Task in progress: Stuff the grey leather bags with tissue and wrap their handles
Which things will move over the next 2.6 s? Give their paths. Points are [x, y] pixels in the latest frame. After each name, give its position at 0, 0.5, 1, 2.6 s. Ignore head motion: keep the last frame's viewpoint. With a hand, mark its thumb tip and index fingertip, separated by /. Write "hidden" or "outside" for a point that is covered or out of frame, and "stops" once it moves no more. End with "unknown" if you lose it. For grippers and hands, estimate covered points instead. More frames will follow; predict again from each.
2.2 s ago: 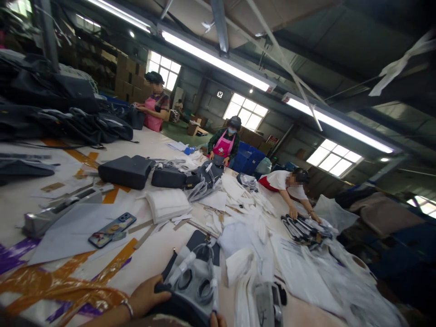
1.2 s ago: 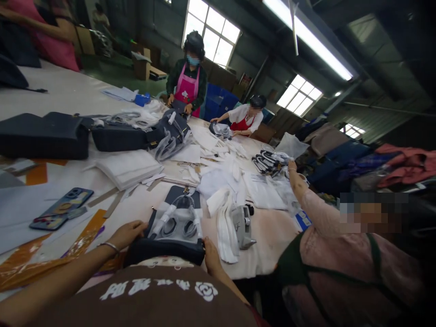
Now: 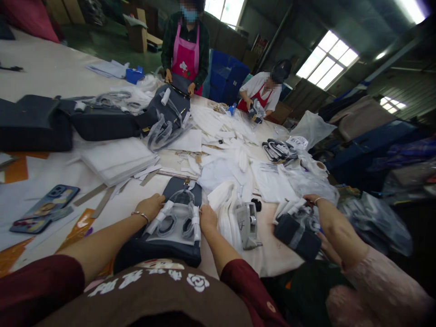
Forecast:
grey leather bag: [169, 229] [168, 228] [166, 232] [161, 249]
left hand: [163, 203]/[162, 204] [159, 212]/[154, 222] [158, 222]/[154, 225] [135, 245]/[131, 256]
right hand: [201, 210]/[201, 210] [200, 223]/[200, 224] [193, 223]/[193, 225] [199, 254]/[195, 251]

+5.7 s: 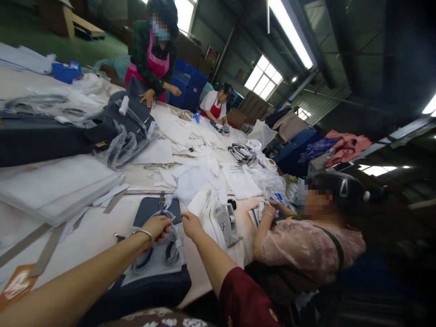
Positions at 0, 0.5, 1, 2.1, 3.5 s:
grey leather bag: [151, 259] [159, 250] [165, 242] [166, 241] [170, 240]
right hand: [185, 218]/[179, 216] [169, 217]/[168, 219] [178, 206]/[177, 209] [186, 211]/[184, 207] [190, 211]/[188, 213]

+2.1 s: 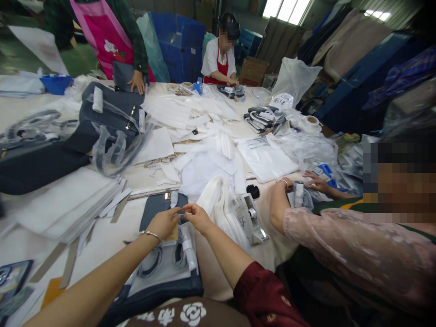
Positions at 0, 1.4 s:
right hand: [185, 216]/[183, 210] [188, 217]/[186, 219]

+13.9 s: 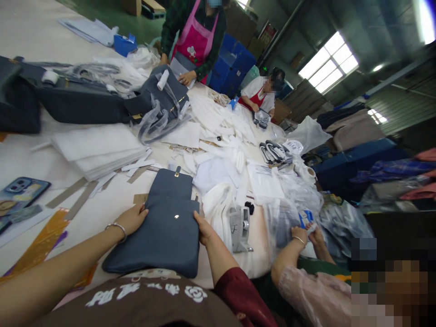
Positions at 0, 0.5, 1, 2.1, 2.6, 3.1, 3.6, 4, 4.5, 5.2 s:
left hand: [147, 209]/[145, 210] [164, 220]/[167, 205] [163, 220]/[163, 203] [164, 221]/[164, 203] [164, 220]/[164, 203] [162, 219]/[161, 202] [158, 222]/[155, 203] stops
right hand: [191, 213]/[187, 213] [180, 218]/[188, 213] [186, 209]/[192, 195] [182, 206]/[187, 204] [179, 206]/[187, 207] [184, 210]/[188, 208] [183, 216]/[197, 208] [171, 227]/[185, 206] [165, 231]/[176, 210] [164, 243]/[169, 225]

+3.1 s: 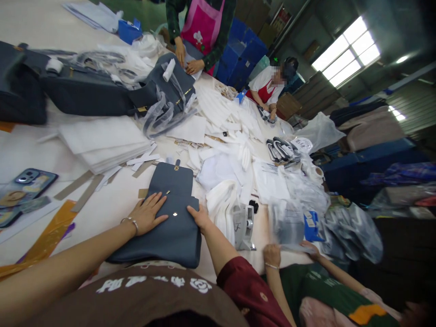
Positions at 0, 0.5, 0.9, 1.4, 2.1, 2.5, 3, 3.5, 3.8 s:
grey leather bag: [165, 219] [165, 219] [161, 220] [162, 221] [162, 219] [163, 220] [159, 223] stops
left hand: [166, 215]/[166, 197] [163, 217]/[160, 198] [163, 217]/[161, 197] [163, 217]/[161, 198] [163, 219]/[162, 199] [163, 218]/[162, 198] [160, 221]/[161, 199] stops
right hand: [189, 207]/[192, 204] [187, 213]/[201, 204] [175, 223]/[190, 203] [169, 227]/[180, 206] [169, 239]/[174, 222] [168, 243]/[168, 232] [166, 238]/[170, 221] [165, 245]/[170, 231] [163, 246]/[166, 230]

